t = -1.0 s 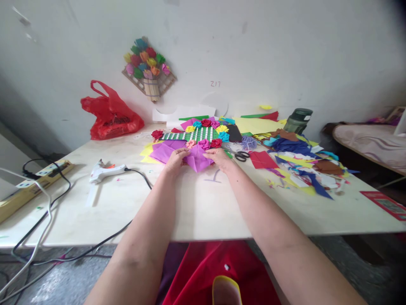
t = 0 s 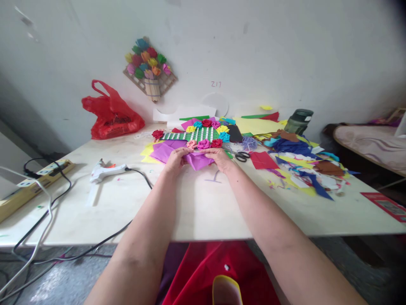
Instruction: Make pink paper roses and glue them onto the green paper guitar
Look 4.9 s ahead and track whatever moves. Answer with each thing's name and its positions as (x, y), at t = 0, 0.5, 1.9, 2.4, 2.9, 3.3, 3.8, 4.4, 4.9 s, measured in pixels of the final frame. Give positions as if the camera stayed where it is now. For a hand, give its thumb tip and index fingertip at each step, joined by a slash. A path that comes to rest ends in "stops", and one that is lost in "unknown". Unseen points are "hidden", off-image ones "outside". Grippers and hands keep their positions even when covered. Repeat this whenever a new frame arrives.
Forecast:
left hand: (190, 152)/(192, 151) (193, 156)/(193, 150) (197, 155)/(194, 145) (199, 157)/(197, 152) (197, 154)/(192, 158) (198, 157)/(194, 160) (199, 156)/(195, 158) (192, 152)/(193, 144) (198, 154)/(196, 154)
right hand: (205, 156)/(199, 151) (206, 147)/(200, 151) unknown

